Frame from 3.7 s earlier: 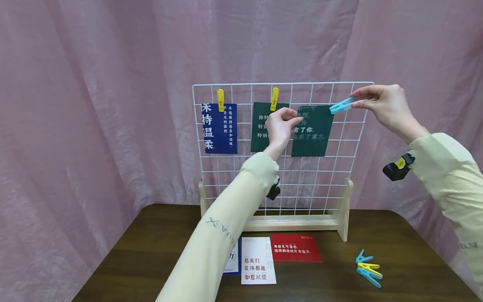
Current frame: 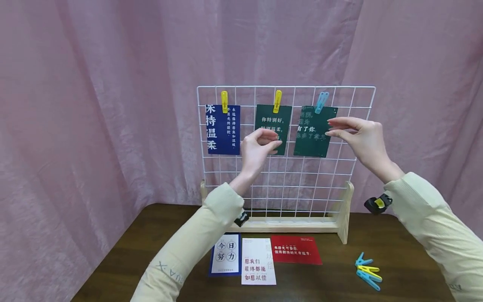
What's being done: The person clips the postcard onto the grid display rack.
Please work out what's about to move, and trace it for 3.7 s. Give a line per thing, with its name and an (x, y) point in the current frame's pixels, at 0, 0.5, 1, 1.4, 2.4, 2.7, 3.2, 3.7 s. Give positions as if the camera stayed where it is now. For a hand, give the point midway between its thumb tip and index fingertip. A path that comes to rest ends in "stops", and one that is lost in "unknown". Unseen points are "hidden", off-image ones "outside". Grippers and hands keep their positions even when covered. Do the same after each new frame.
left hand: (275, 139) (246, 176) unknown
right hand: (328, 128) (327, 165) (323, 200) (326, 216) (340, 226) (343, 229) (351, 234) (358, 238)

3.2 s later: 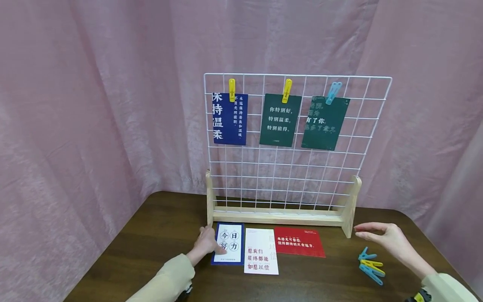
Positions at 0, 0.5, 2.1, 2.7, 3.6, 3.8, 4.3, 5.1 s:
blue-bordered white postcard: (228, 243) (225, 245) (227, 199) (230, 187) (233, 184) stops
light blue clothespin: (366, 255) (366, 255) hidden (360, 243) (320, 208) (307, 200) (276, 175) (247, 160)
left hand: (218, 241) (215, 245) (214, 203) (219, 194) (222, 190) (223, 190) (223, 191) (223, 187)

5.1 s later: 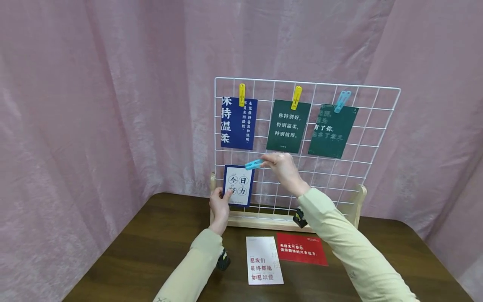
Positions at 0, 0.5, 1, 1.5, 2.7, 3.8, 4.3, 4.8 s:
light blue clothespin: (254, 164) (249, 161) (244, 160) stops
right hand: (259, 162) (252, 158) (246, 158) (246, 159) (241, 158) (273, 158) (297, 168) (323, 197)

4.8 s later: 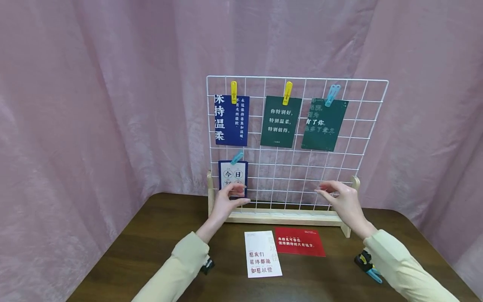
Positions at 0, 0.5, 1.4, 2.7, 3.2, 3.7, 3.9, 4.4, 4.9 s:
white postcard with red text: (263, 253) (263, 253) (263, 253) (263, 252) (263, 250) (263, 242) (263, 239) (264, 222) (270, 209)
yellow clothespin: (370, 263) (370, 263) (370, 263) (371, 262) (371, 262) (373, 259) (375, 253) (367, 237) (343, 222)
right hand: (316, 190) (333, 217) (362, 244) (374, 256) (374, 258) (372, 258) (373, 254) (368, 238) (345, 222)

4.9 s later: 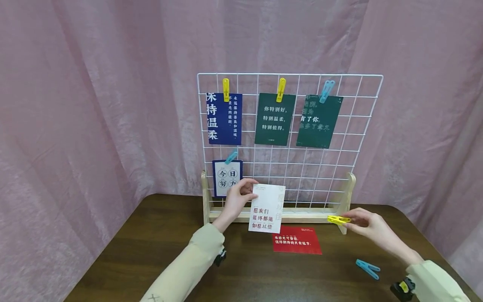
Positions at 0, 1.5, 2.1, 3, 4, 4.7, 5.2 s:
white postcard with red text: (266, 208) (260, 183) (259, 182) (259, 182) (261, 180) (260, 184) (258, 205)
yellow clothespin: (339, 221) (280, 168) (271, 160) (266, 158) (267, 158) (266, 161) (259, 187)
left hand: (252, 189) (247, 167) (247, 167) (247, 166) (248, 165) (243, 165) (253, 178)
right hand: (341, 220) (284, 168) (273, 159) (267, 156) (265, 156) (271, 156) (271, 183)

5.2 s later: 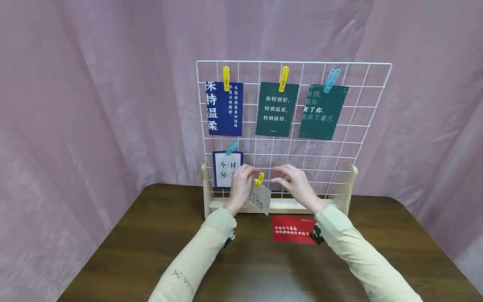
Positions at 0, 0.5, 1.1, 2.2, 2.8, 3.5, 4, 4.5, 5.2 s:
white postcard with red text: (258, 197) (261, 195) (262, 183) (264, 172) stops
yellow clothespin: (260, 180) (264, 175) (267, 167) hidden (279, 148) (276, 151) stops
left hand: (254, 170) (254, 175) (252, 170) (251, 157) (254, 154) (256, 156) (254, 154) (259, 163) (280, 201)
right hand: (272, 176) (263, 176) (266, 166) unknown

